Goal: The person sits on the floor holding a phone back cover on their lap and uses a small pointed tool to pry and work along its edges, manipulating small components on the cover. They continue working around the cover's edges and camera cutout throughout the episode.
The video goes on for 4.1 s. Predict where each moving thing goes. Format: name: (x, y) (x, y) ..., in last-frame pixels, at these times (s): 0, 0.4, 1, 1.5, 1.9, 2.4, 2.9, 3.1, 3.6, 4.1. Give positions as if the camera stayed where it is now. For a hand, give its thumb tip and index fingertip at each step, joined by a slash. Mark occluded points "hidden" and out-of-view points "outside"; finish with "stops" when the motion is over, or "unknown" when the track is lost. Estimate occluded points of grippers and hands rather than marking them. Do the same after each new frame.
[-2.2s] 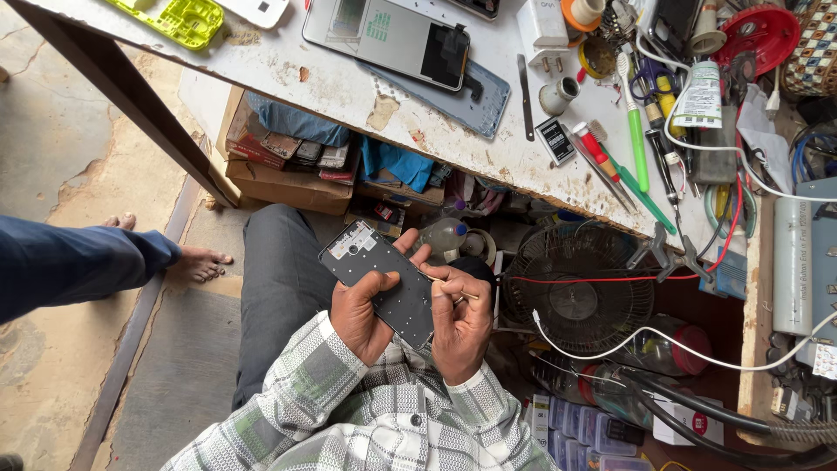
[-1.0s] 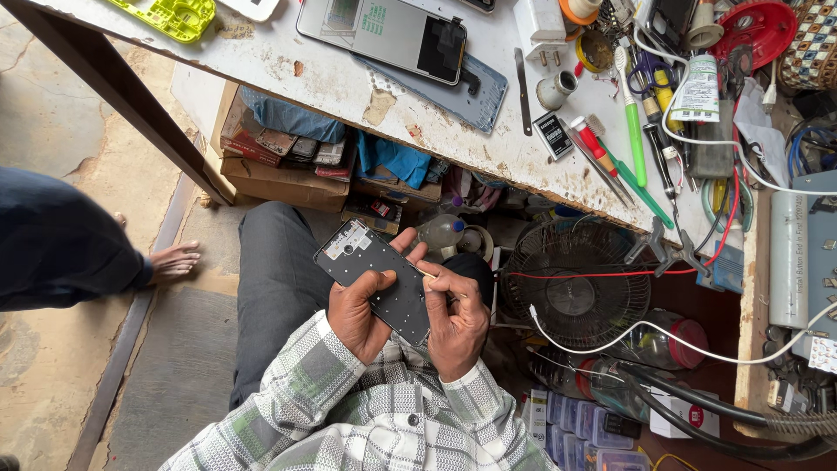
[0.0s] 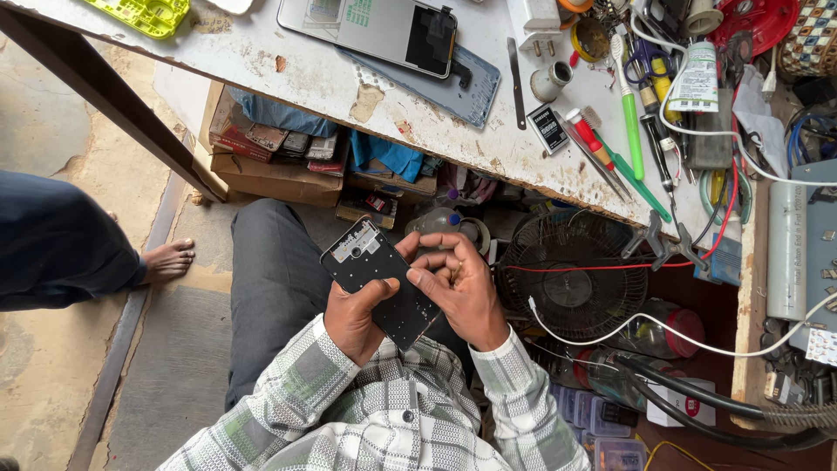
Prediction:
left hand: (393, 287)/(403, 251) (394, 285)/(402, 253) (386, 282)/(400, 251) (393, 288)/(403, 253) (392, 288)/(402, 252) (384, 288)/(401, 250) (390, 286)/(398, 265) (385, 286)/(405, 252) (384, 297)/(395, 257) (389, 286)/(393, 237)
right hand: (413, 272)/(421, 241) (408, 267)/(416, 254) (425, 245)/(429, 235) (405, 264)/(425, 253) (418, 278)/(431, 252) (426, 241)/(425, 239) (403, 261)/(422, 256) (427, 252)/(425, 244) (436, 240)/(439, 240) (492, 258)/(479, 238)

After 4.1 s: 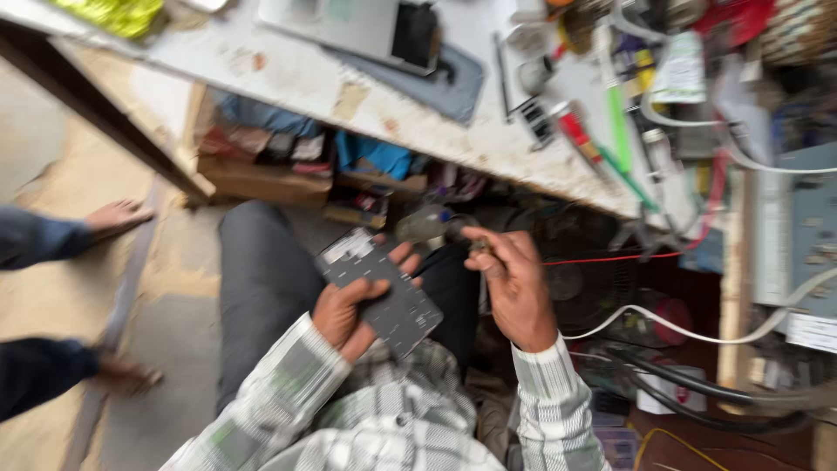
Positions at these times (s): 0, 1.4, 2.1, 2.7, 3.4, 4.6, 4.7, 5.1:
black phone back cover: (381, 293) (367, 282) stops
thin pointed wooden stick: hidden hidden (453, 233) (419, 244) (432, 236) (422, 233) (433, 228) (435, 223)
left hand: (381, 286)/(383, 237) (372, 276)/(367, 225) stops
right hand: (483, 254)/(470, 235) (606, 128)/(626, 109) (444, 240)/(443, 231) (405, 250)/(408, 241) (419, 241)/(423, 231) (412, 237)/(415, 229) (419, 226)/(424, 217) outside

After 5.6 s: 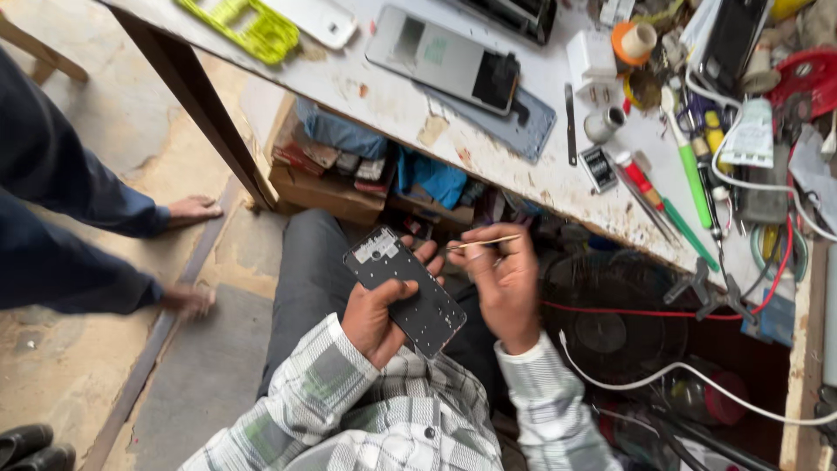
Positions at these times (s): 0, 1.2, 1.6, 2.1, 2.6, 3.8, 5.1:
thin pointed wooden stick: (487, 242) (460, 270) (456, 279) (458, 287) (458, 290) (465, 295) (476, 286)
left hand: (410, 291)/(407, 241) (418, 291)/(416, 247) (420, 294)/(417, 246) (421, 297)/(418, 247) stops
right hand: (473, 242)/(477, 231) (445, 270)/(450, 262) (443, 277)/(449, 270) (449, 281)/(454, 273) (452, 288)/(455, 279) (456, 291)/(462, 282) (460, 284)/(469, 278)

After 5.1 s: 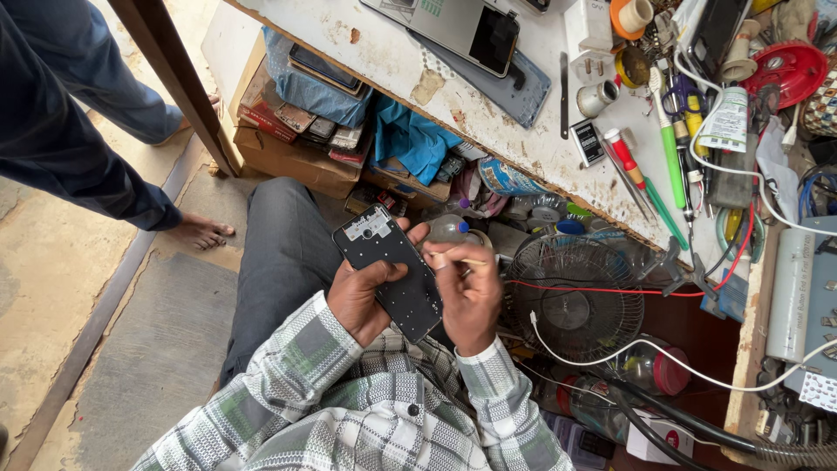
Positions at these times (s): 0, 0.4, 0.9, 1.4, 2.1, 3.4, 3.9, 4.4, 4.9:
black phone back cover: (388, 272) (391, 270) (393, 278) (397, 280) (395, 280) (383, 286) (384, 287) (386, 289) (394, 282)
thin pointed wooden stick: (456, 259) hidden hidden hidden hidden hidden hidden hidden (508, 266)
left hand: (399, 275)/(404, 221) (399, 275)/(410, 217) (402, 283)/(414, 232) (405, 281)/(417, 231) (401, 281)/(414, 232) (391, 290)/(397, 247) (395, 288)/(399, 268) (397, 291)/(402, 241) (400, 278)/(408, 223)
right hand: (440, 257)/(449, 251) (459, 254)/(445, 257) (420, 257)/(432, 267) (432, 271)/(438, 242) (450, 248)/(447, 238) (432, 237)/(438, 228) (405, 252)/(407, 256) (414, 276)/(410, 262) (492, 280)/(493, 249)

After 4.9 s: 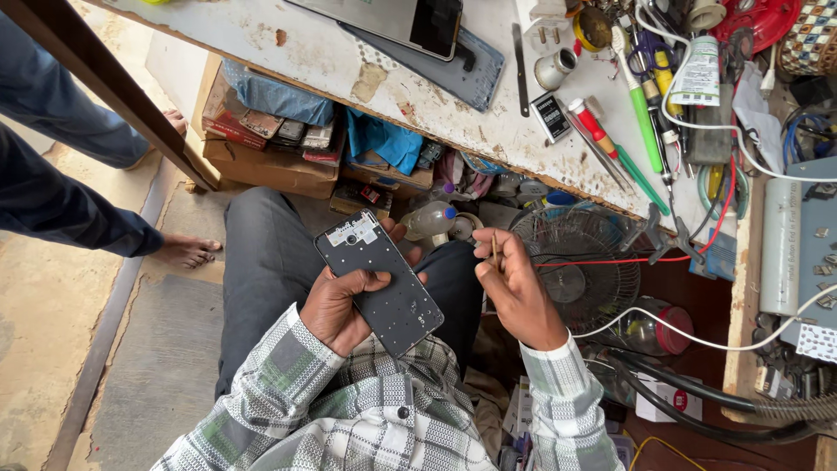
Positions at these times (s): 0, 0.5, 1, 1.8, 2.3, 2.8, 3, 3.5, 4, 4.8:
black phone back cover: (379, 284) (396, 290) (397, 290) (395, 290) (392, 290) (391, 290) (392, 294) (390, 291) stops
thin pointed wooden stick: (494, 251) (481, 233) (444, 236) (437, 235) (435, 240) (436, 246) (440, 252) (443, 257) (445, 260) (446, 267)
left hand: (384, 279)/(386, 222) (405, 296)/(414, 238) (410, 291)/(417, 264) (409, 287)/(412, 262) (408, 287)/(410, 261) (408, 286)/(414, 254) (406, 291)/(406, 239) (405, 289)/(407, 242) (401, 290)/(402, 228) (396, 290)/(399, 229)
right hand: (480, 267)/(477, 236) (476, 236)/(475, 225) (430, 238)/(437, 229) (424, 237)/(433, 227) (419, 243)/(428, 235) (419, 248)/(428, 240) (424, 254)/(431, 248) (426, 259)/(431, 252) (425, 261)/(434, 254) (430, 265)/(438, 260)

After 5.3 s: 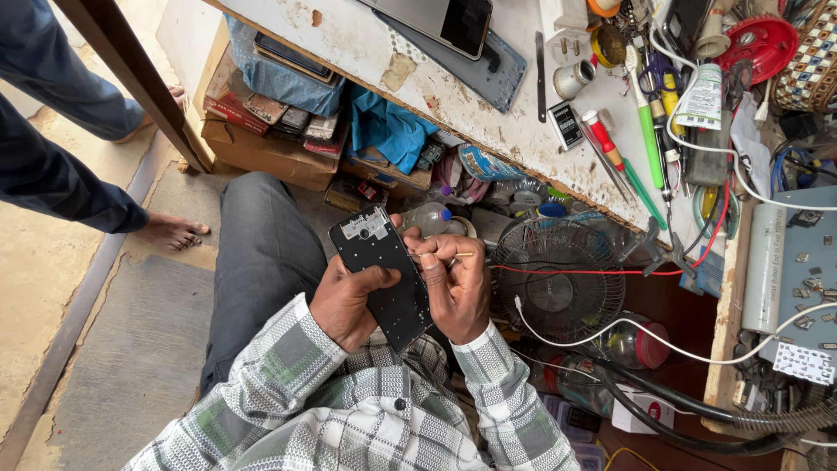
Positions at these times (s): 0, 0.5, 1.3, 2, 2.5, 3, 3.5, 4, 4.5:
thin pointed wooden stick: (450, 256) (476, 248) (449, 275) (442, 246) (437, 253) (437, 254) (435, 260) stops
right hand: (428, 256)/(438, 250) (460, 250)/(471, 241) (432, 271)/(434, 257) (425, 248)/(430, 234) (419, 249)/(427, 239) (419, 250)/(427, 241) (418, 251)/(426, 246) (415, 258)/(423, 253) (418, 260)/(429, 256)

